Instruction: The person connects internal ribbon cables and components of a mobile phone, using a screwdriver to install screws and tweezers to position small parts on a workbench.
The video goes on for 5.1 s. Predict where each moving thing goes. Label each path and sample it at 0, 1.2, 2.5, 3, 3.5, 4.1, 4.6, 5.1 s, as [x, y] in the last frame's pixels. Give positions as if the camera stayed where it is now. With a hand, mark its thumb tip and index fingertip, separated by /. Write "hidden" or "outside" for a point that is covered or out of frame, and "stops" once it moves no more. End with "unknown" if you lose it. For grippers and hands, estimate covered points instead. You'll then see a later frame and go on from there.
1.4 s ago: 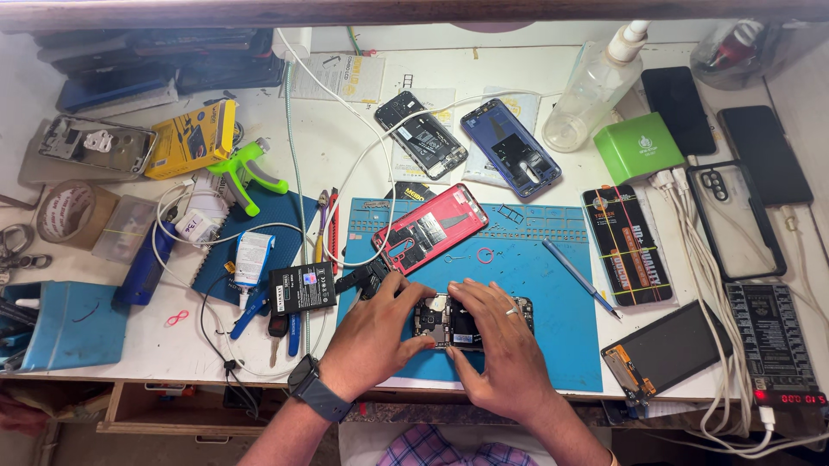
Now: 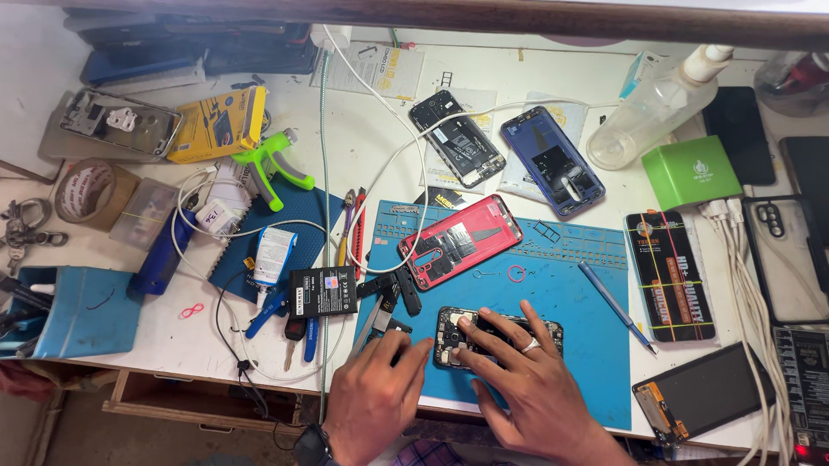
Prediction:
black plastic motherboard cover: [396, 331] [389, 353] [446, 329] [454, 342] [453, 341] [447, 339] [450, 343] [452, 349]
left hand: [423, 362]/[427, 339] [393, 388]/[386, 342] [438, 358]/[454, 335] [442, 370]/[449, 313] [441, 358]/[457, 310] [432, 350]/[449, 308] [440, 359]/[454, 311] [447, 369]/[459, 321]
right hand: [478, 384]/[458, 350] [448, 397]/[458, 362] [460, 407]/[461, 368] [459, 410]/[457, 377] [461, 413]/[453, 374] [478, 411]/[460, 374] [472, 418]/[463, 379] [496, 391]/[495, 361]

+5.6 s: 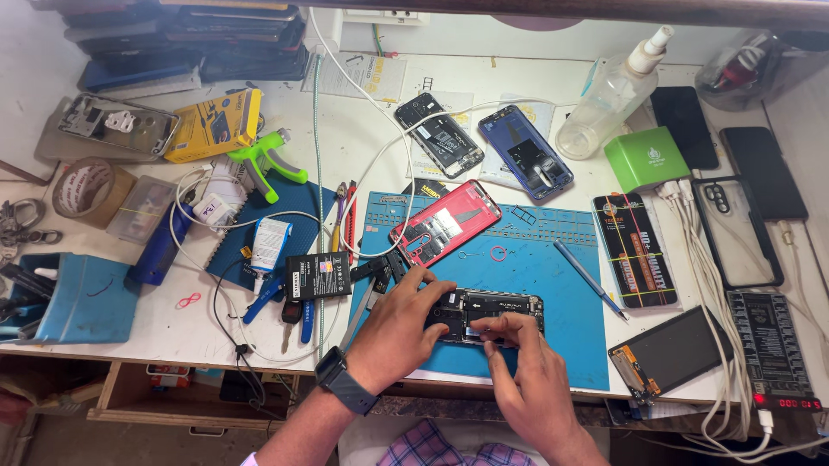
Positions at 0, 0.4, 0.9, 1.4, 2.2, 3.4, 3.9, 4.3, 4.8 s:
black plastic motherboard cover: [449, 316] [449, 315] [449, 313] [443, 308] [448, 310] [449, 316] [448, 319] [448, 321] [438, 301]
left hand: [445, 333]/[452, 285] [441, 333]/[450, 289] [441, 331]/[448, 287] [442, 334]/[432, 310] [438, 334]/[432, 307] [440, 337]/[452, 296] [444, 319]/[450, 304] [443, 344]/[455, 300] [432, 352]/[446, 299]
right hand: [492, 346]/[497, 323] [472, 360]/[459, 330] [463, 362]/[460, 339] [465, 363]/[463, 336] [465, 367]/[458, 333] [483, 362]/[464, 340] [479, 367]/[468, 344] [469, 362]/[464, 335] [465, 360]/[465, 336]

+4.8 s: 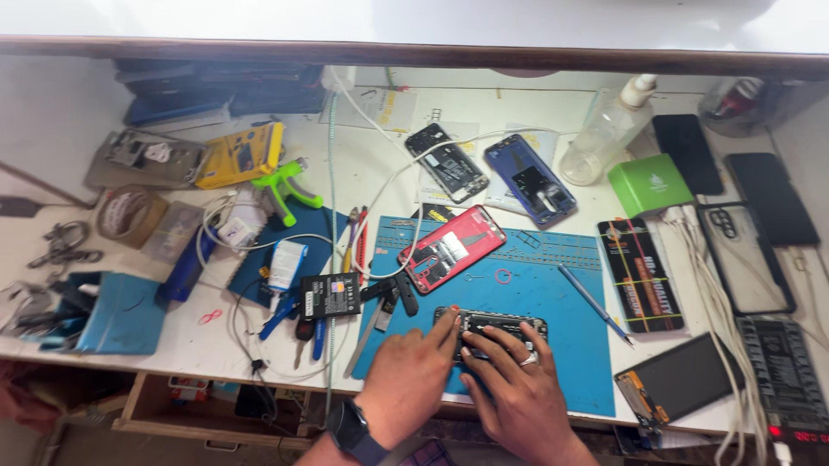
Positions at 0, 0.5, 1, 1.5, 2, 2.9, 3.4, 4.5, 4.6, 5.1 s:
small black speaker module: [389, 302] [389, 302] [389, 302] [389, 302] [385, 292] [520, 329] [539, 336] [542, 337] [546, 335] [544, 344]
left hand: [437, 370]/[451, 319] outside/[528, 446] outside [373, 316]/[364, 302] [384, 297]/[387, 282] [525, 339]/[526, 316] [545, 345]/[549, 318] [536, 352]/[538, 332] [534, 353]/[537, 338] [470, 331]/[469, 312]
right hand: [467, 379]/[468, 355] [462, 376]/[459, 352] [456, 379]/[453, 352] [460, 377]/[456, 351] [463, 387]/[462, 352] [563, 376]/[569, 338] [550, 382]/[568, 369] [553, 384]/[557, 376] [556, 384]/[560, 377] [541, 370]/[552, 366]

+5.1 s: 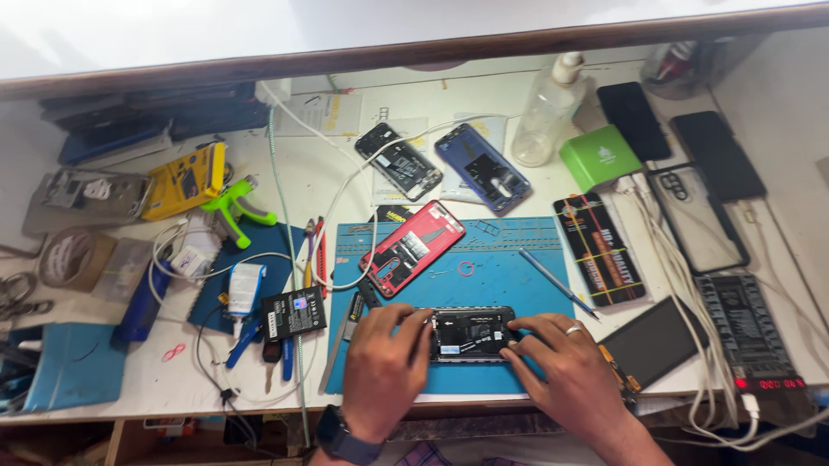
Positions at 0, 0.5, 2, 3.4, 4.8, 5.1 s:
small black speaker module: [509, 330] [491, 327] stops
left hand: [430, 331]/[427, 312] [425, 364]/[418, 312] [399, 356]/[400, 322] [409, 382]/[411, 364] [355, 354]/[346, 353] [373, 361]/[366, 361]
right hand: [508, 356]/[519, 352] [504, 352]/[498, 331] [490, 365]/[431, 354] [476, 363]/[438, 354] [473, 364]/[429, 362] [486, 348]/[447, 336]

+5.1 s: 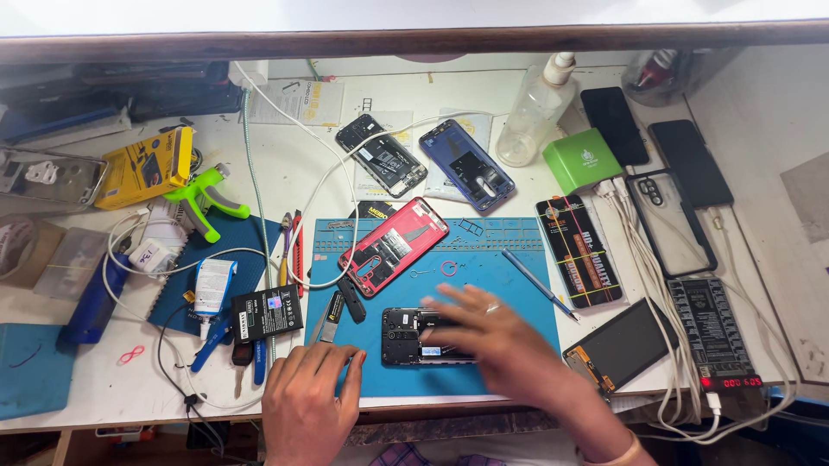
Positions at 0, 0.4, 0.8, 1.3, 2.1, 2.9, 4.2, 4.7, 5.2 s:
blue precision screwdriver: [538, 285] [536, 283] [432, 349] [330, 343] [379, 360] [383, 360] [284, 349] [320, 338] [309, 337]
white USB cable: [714, 403] [714, 403] [714, 403] [714, 403] [714, 403] [714, 403] [749, 418] [731, 401] [716, 421]
left hand: [359, 358]/[350, 358] [360, 357]/[353, 357] [431, 355]/[430, 330] [336, 345]/[312, 312] [398, 368]/[328, 323] [405, 366]/[338, 329] [276, 318]/[256, 305] [317, 339]/[262, 309] [314, 339]/[250, 310]
right hand: [474, 346]/[436, 333] [535, 293]/[539, 278] [447, 361]/[445, 342] [492, 297]/[492, 289] [457, 350]/[465, 346] [470, 349]/[477, 346] [728, 415]/[742, 410] [719, 392]/[722, 391] [698, 419]/[708, 414]

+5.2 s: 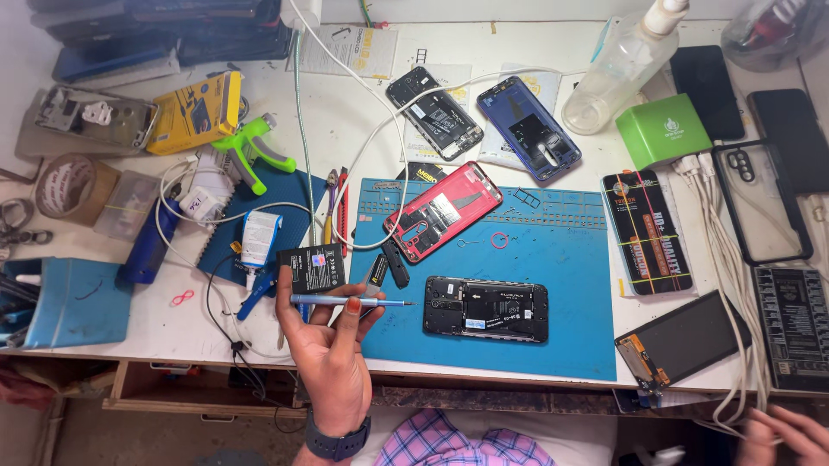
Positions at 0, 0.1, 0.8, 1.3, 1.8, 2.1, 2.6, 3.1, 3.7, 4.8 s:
blue precision screwdriver: [348, 300] [352, 303] [355, 294] [394, 324] [384, 320] [362, 308] [367, 308] [397, 310] [441, 314] hidden
left hand: [354, 303]/[290, 268] [358, 304]/[292, 267] [369, 299]/[296, 260] [411, 331]/[376, 293] [404, 326]/[352, 282] [383, 313]/[308, 269] [389, 313]/[317, 271] [426, 334]/[420, 311] [436, 328]/[445, 300] [429, 332]/[449, 297]
right hand: [759, 425]/[771, 421] [677, 406]/[685, 400] [454, 324]/[443, 293] [452, 322]/[438, 286] [447, 327]/[440, 287] stops

